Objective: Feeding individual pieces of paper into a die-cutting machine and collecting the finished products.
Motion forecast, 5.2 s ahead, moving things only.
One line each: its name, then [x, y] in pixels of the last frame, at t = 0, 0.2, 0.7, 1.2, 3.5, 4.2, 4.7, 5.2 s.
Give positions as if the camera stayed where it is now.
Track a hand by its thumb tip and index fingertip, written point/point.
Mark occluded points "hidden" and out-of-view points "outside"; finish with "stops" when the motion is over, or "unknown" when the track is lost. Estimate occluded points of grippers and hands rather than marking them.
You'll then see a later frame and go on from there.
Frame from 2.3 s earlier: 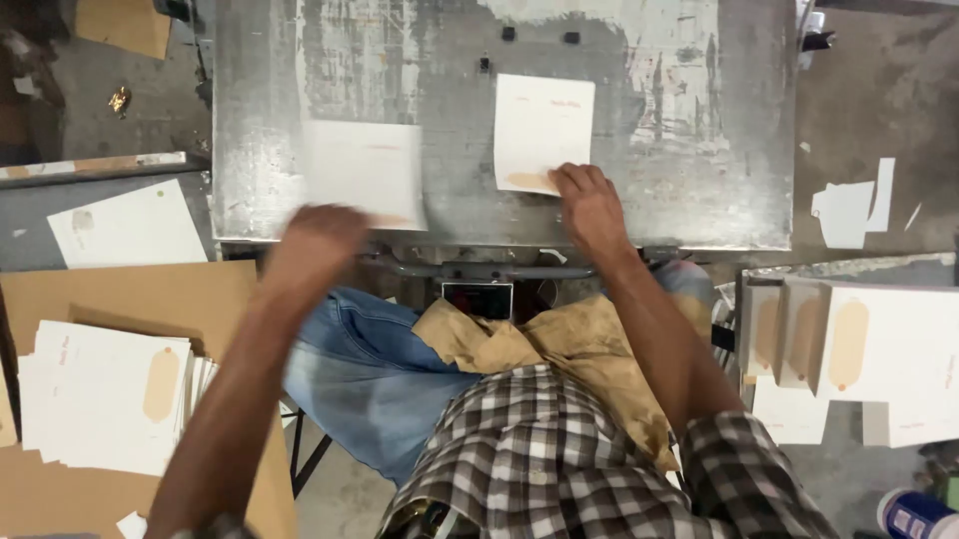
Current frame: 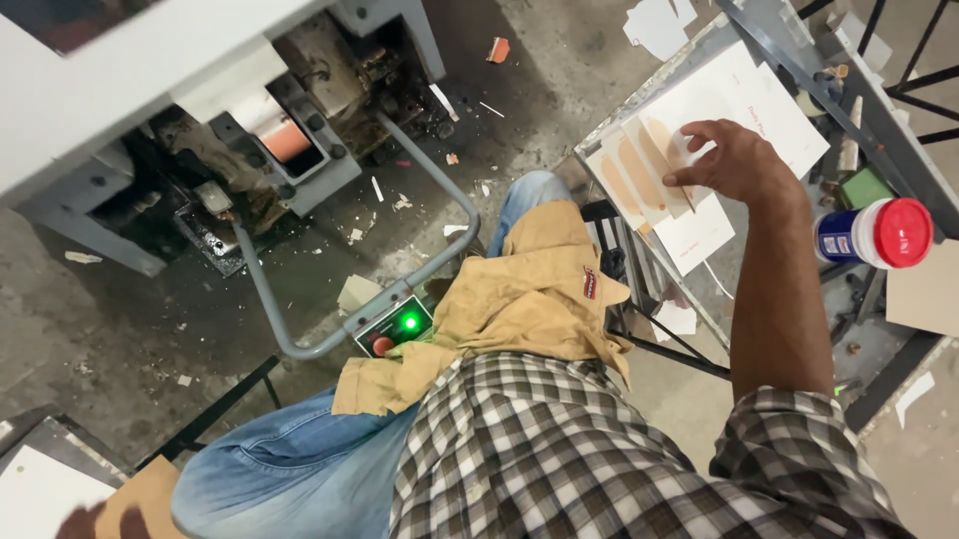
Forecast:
white printed paper sheet: hidden hidden [239, 154] [206, 254] hidden outside stops
white printed paper sheet: [710, 123] [710, 129] [716, 113] [309, 179] hidden [177, 130] [207, 213] outside
white printed paper sheet: hidden hidden hidden [678, 138] [700, 121] [708, 116] [368, 127] [220, 161]
right hand: [668, 185]/[688, 135] [688, 175]/[705, 141] [751, 139]/[742, 127] [420, 177]/[393, 168] [655, 175]/[673, 137] [736, 148]/[730, 137] [474, 150]/[453, 136] [322, 179]/[299, 176]

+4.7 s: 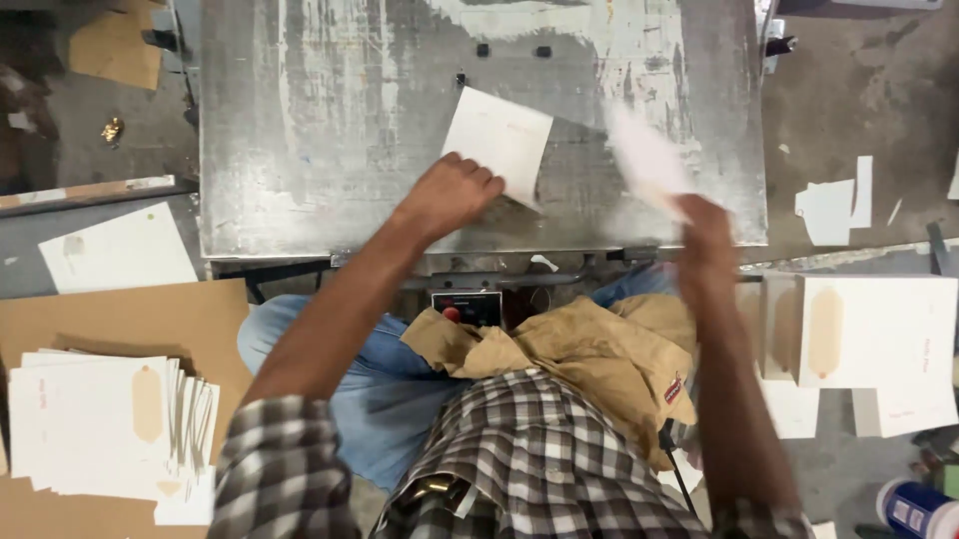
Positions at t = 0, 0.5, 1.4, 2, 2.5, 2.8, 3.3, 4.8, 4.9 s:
white printed paper sheet: [499, 144] [32, 312] hidden hidden hidden [151, 386] [151, 386] hidden hidden
white printed paper sheet: [649, 162] [512, 109] hidden hidden hidden hidden [521, 114] [190, 367] [190, 367]
white printed paper sheet: [877, 331] [877, 331] [877, 331] [890, 311] [884, 325] [906, 343] [905, 252] [541, 45] outside
left hand: [478, 193]/[485, 186] [68, 375]/[78, 356] unknown
right hand: [691, 229]/[682, 207] [545, 167]/[530, 153] [605, 155]/[618, 135] [796, 335]/[847, 324] [806, 343]/[836, 326] [850, 379]/[861, 361] [899, 319]/[886, 310] [527, 105]/[546, 47] [544, 94]/[567, 32]

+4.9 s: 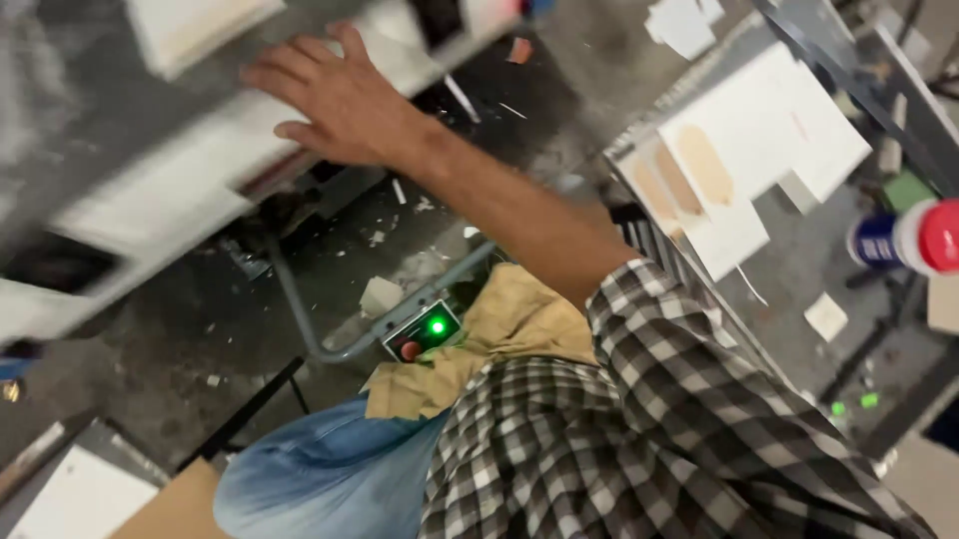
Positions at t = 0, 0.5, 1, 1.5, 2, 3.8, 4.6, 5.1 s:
white printed paper sheet: [202, 27] hidden hidden hidden [312, 156] hidden hidden outside
white printed paper sheet: [737, 127] [732, 128] [749, 139] [767, 141] [787, 128] hidden hidden hidden
white printed paper sheet: hidden hidden hidden hidden [733, 147] [733, 147] [746, 141] [758, 143]
right hand: [295, 138]/[270, 70] [664, 191]/[717, 138] [693, 191]/[716, 152] [765, 194]/[759, 185] [802, 190]/[798, 177] [454, 170]/[450, 147] [694, 194]/[714, 163] [743, 198]/[736, 188]

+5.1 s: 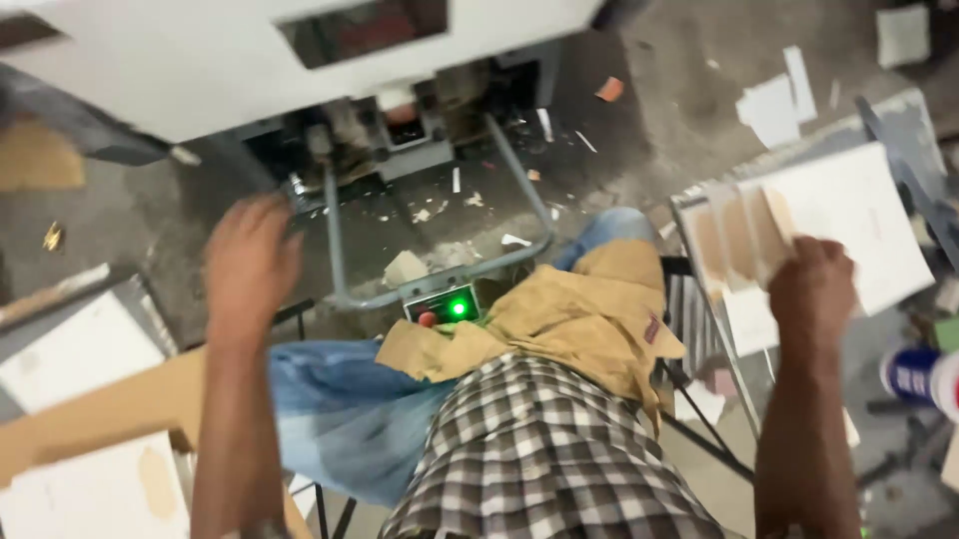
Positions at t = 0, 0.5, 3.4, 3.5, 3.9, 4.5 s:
white printed paper sheet: hidden [386, 110] hidden hidden outside outside
white printed paper sheet: [824, 213] [845, 203] hidden hidden [366, 46] [388, 132]
white printed paper sheet: hidden [788, 220] [818, 207] [813, 205] [817, 198] [616, 104]
left hand: [296, 240]/[288, 212] [427, 176]/[417, 144] [172, 382]/[143, 377] [194, 354]/[173, 349] [407, 135]/[403, 117] [395, 188]/[401, 180]
right hand: [796, 261]/[791, 250] [855, 261]/[849, 243] [756, 246]/[783, 215] [759, 242]/[780, 217] [812, 239]/[805, 227] [654, 178]/[648, 154]

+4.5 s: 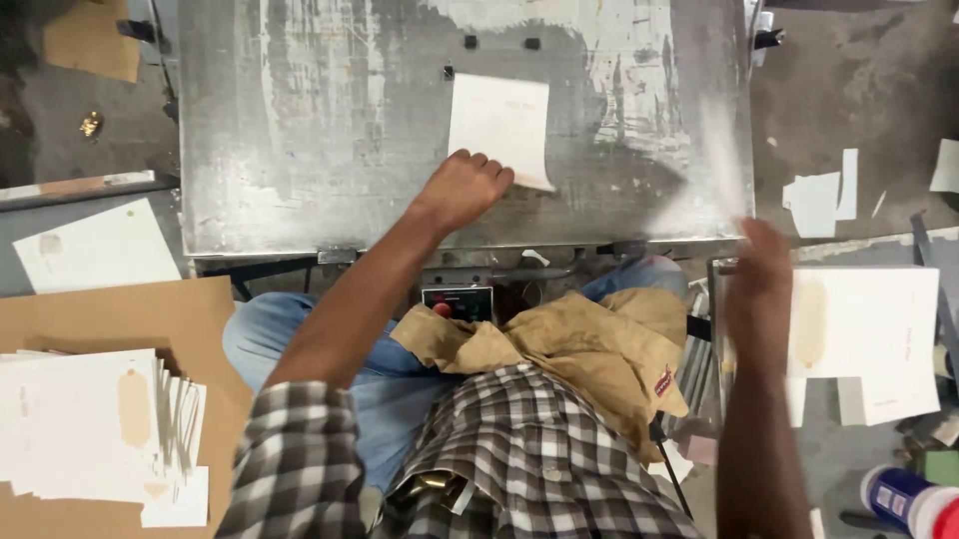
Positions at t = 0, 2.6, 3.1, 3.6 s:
white printed paper sheet: [499, 130] hidden [82, 419] [82, 419]
white printed paper sheet: [722, 172] hidden [519, 51] [502, 115]
white printed paper sheet: [863, 322] [884, 315] [877, 317] [756, 170]
left hand: [484, 184]/[492, 178] [197, 294]/[167, 280] [515, 150]/[513, 126] [488, 173]/[495, 165]
right hand: [737, 252]/[738, 227] [795, 342]/[822, 323] [865, 360]/[858, 345] [774, 263]/[762, 241]

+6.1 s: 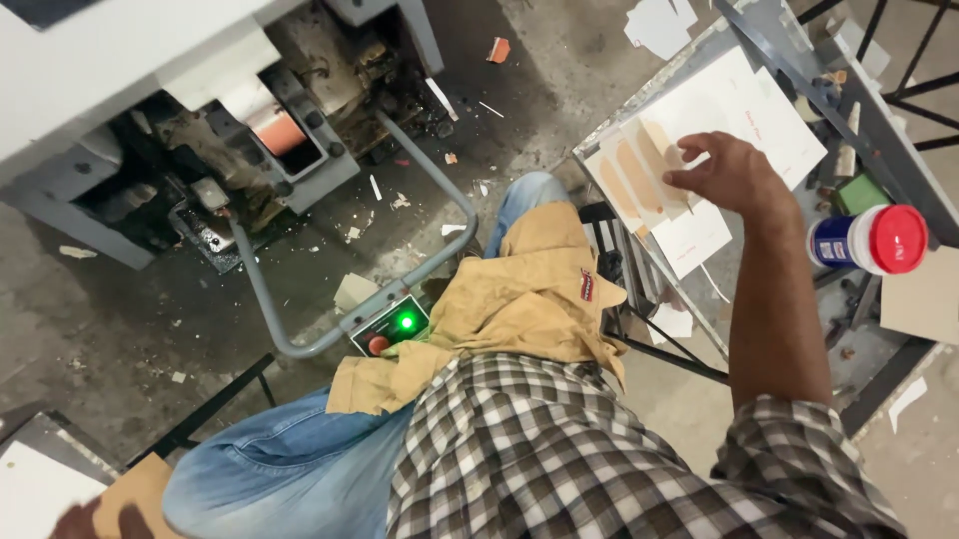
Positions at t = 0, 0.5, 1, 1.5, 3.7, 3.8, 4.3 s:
white printed paper sheet: hidden hidden [250, 155] [17, 424] hidden hidden outside
white printed paper sheet: [710, 129] [711, 138] [643, 76] [277, 181] hidden hidden [181, 93]
white printed paper sheet: hidden hidden [666, 165] [666, 165] [693, 122] [695, 117] [707, 124]
left hand: [110, 510]/[81, 506] [269, 181]/[252, 159] [315, 203]/[314, 193] [45, 460]/[43, 436] [130, 482]/[112, 462] [152, 414]/[129, 393] [302, 168]/[279, 141]
right hand: [668, 184]/[685, 152] [731, 178]/[721, 163] [693, 137]/[680, 124] [371, 201]/[348, 195] [648, 174]/[666, 136] [663, 170]/[669, 145] [694, 163]/[690, 152]

